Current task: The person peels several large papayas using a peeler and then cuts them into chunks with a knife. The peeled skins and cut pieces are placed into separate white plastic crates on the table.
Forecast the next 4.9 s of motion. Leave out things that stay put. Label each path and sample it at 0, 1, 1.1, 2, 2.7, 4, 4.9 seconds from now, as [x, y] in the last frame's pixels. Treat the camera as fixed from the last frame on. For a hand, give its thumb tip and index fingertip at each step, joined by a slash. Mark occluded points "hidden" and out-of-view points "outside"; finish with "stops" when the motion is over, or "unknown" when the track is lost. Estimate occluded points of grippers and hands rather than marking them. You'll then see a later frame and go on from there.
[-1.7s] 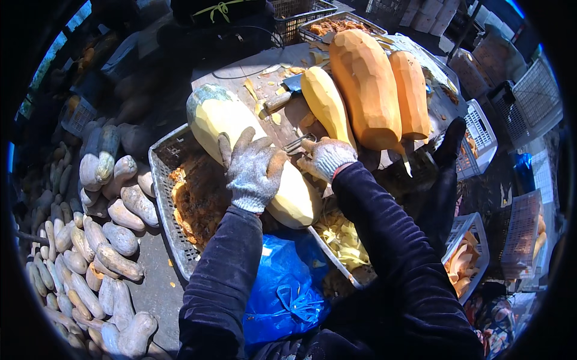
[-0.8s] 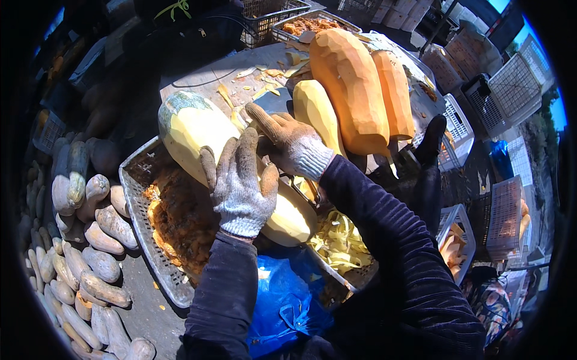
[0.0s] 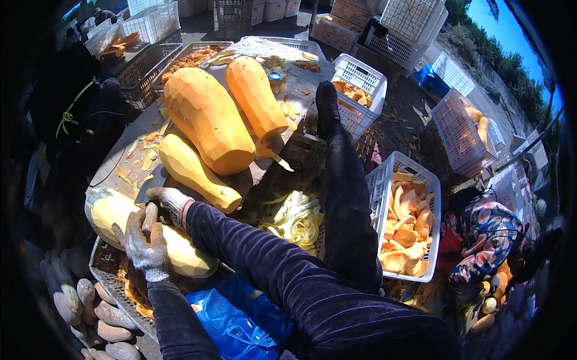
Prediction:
cleaver with wooden handle: [151, 209] [192, 244] [197, 235] [231, 210] [231, 185] [221, 189] [233, 213]
left hand: [155, 225]/[141, 211] [99, 188]/[98, 185] [97, 189]/[95, 187] [183, 236]/[170, 190] [195, 245]/[176, 203] [200, 241]/[182, 197] [198, 247]/[181, 204]
right hand: [147, 191]/[146, 200] [213, 280]/[210, 267] [216, 268]/[214, 253] [241, 245]/[238, 220] [252, 224]/[248, 197] [238, 217]/[245, 218] [247, 235]/[251, 237]

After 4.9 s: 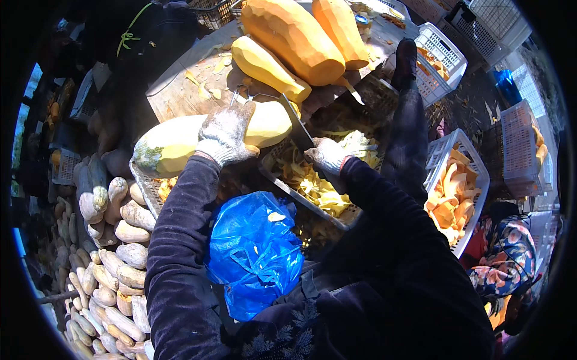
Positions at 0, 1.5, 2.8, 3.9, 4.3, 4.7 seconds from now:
cleaver with wooden handle: [298, 128] [233, 57] [211, 77] stops
metal Y-shaped peeler: [242, 95] [242, 95] [281, 125] [306, 141] [286, 139] [288, 159]
left hand: [253, 149]/[250, 104] [261, 159]/[253, 128] [257, 140]/[248, 117] [246, 131]/[241, 120] [267, 141]/[253, 126] [273, 159]/[278, 168]
right hand: [304, 153]/[307, 157] [226, 65]/[227, 70] [289, 156]/[292, 126] [303, 164]/[295, 162] [292, 160]/[287, 161] [312, 195]/[322, 153]

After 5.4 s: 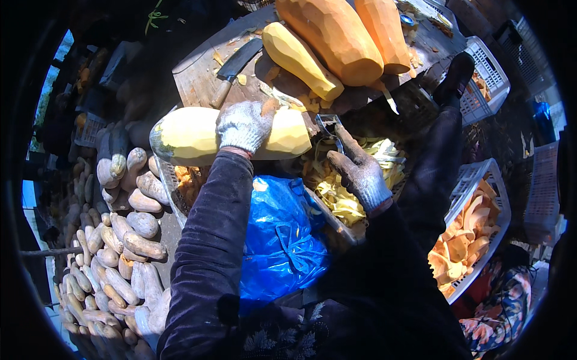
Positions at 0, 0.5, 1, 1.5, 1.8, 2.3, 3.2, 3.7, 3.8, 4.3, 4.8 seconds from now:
large pale yellow partly peeled papaya: [231, 134] [232, 150] [231, 155] [234, 156] [233, 131] [224, 137] [246, 118] [255, 118] stops
metal Y-shaped peeler: [330, 129] [309, 171] [306, 160] [319, 201] [295, 152] [260, 91] [243, 81] [287, 189] [276, 125] [295, 168] [303, 189]
left hand: [272, 106]/[258, 112] [266, 134]/[259, 124] [266, 145]/[261, 133] [266, 143]/[260, 132] [246, 95]/[237, 91] [168, 135]/[176, 140] [218, 101]/[216, 88] [229, 83]/[231, 74] [230, 87]/[235, 78] [237, 84]/[241, 75] [234, 82]/[239, 72]
right hand: [328, 157]/[336, 132] [321, 203]/[320, 174] [316, 195]/[318, 170] [339, 209]/[327, 183] [297, 188]/[306, 150] [261, 122]/[272, 89] [263, 112]/[257, 100] [301, 225]/[299, 183] [290, 155]/[294, 124] [303, 196]/[307, 163] [313, 222]/[314, 187]

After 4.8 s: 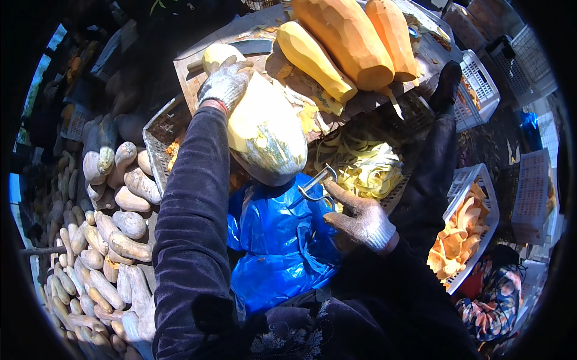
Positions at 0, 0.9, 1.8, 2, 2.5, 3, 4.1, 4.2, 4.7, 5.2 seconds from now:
large pale yellow partly peeled papaya: [260, 117] [265, 112] [250, 122] [247, 127] [243, 132] [246, 129] [240, 135] [234, 136] stops
metal Y-shaped peeler: [318, 185] [307, 166] [278, 112] [299, 211] [293, 214] [313, 215] [306, 211] [301, 149] [300, 179] [303, 207]
left hand: [242, 77]/[247, 68] [251, 68]/[244, 61] [235, 81]/[239, 71] [228, 85]/[232, 74] [233, 91]/[239, 85] [227, 87]/[232, 80] [220, 90]/[222, 80] [212, 95]/[216, 84] stops
right hand: [327, 219]/[328, 184] [314, 205]/[317, 169] [287, 144]/[284, 121] [312, 236]/[308, 201] [304, 228]/[302, 191] [323, 241]/[322, 207] [319, 240]/[315, 208] [310, 182]/[308, 152] [310, 213]/[308, 180] [314, 239]/[313, 207]

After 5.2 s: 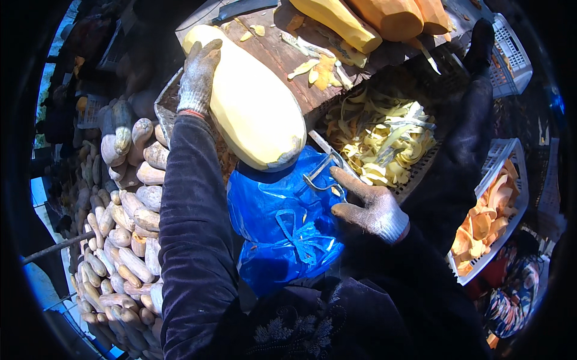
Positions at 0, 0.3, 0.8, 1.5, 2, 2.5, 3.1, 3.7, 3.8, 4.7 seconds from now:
large pale yellow partly peeled papaya: [250, 101] [248, 102] [242, 106] [250, 93] [257, 86] [263, 89] [248, 99] [240, 99] [248, 95] [255, 98]
metal Y-shaped peeler: [323, 175] [310, 171] [304, 141] [288, 76] [236, 46] [271, 42] [307, 137] [261, 80] [269, 65] [294, 84]
left hand: [215, 53]/[218, 41] [212, 55]/[216, 43] [207, 67]/[211, 54] [208, 86]/[214, 77] [224, 68]/[209, 64] [241, 48]/[233, 32] [223, 63]/[223, 47] [215, 64]/[208, 49] [215, 65]/[204, 48] [249, 70]/[253, 58]
right hand: [334, 212]/[334, 174] [323, 208]/[325, 172] [316, 174]/[312, 144] [299, 106]/[302, 79] [257, 65]/[257, 57] [310, 73]/[288, 63] [328, 137]/[311, 126] [293, 109]/[279, 89] [294, 95]/[280, 89] [307, 117]/[297, 90]

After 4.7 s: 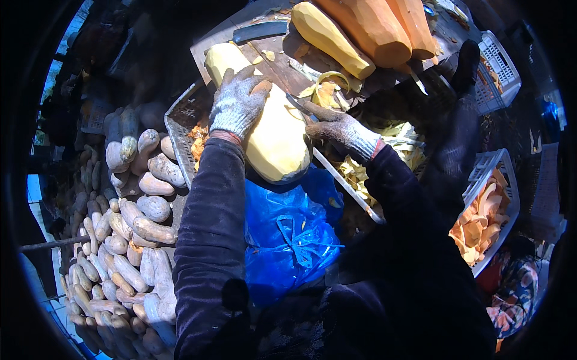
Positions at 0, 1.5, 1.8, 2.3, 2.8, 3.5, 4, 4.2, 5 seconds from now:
metal Y-shaped peeler: [298, 106] [310, 150] [300, 154] [304, 127] [296, 111] [313, 81] [281, 83] [292, 116] [301, 119]
left hand: [259, 92]/[262, 81] [244, 92]/[249, 78] [247, 88]/[252, 74] [240, 99]/[244, 86] [237, 101]/[242, 89] [214, 119]/[213, 114] [237, 74]/[242, 67] [243, 73]/[247, 67] [232, 76]/[236, 68]
right hand: [309, 135]/[301, 111] [321, 189]/[324, 147] [319, 194]/[317, 152] [315, 172]/[318, 139] [307, 146]/[302, 124] [303, 106]/[318, 85] [293, 104]/[292, 82] [314, 154]/[310, 122] [314, 159]/[312, 127]

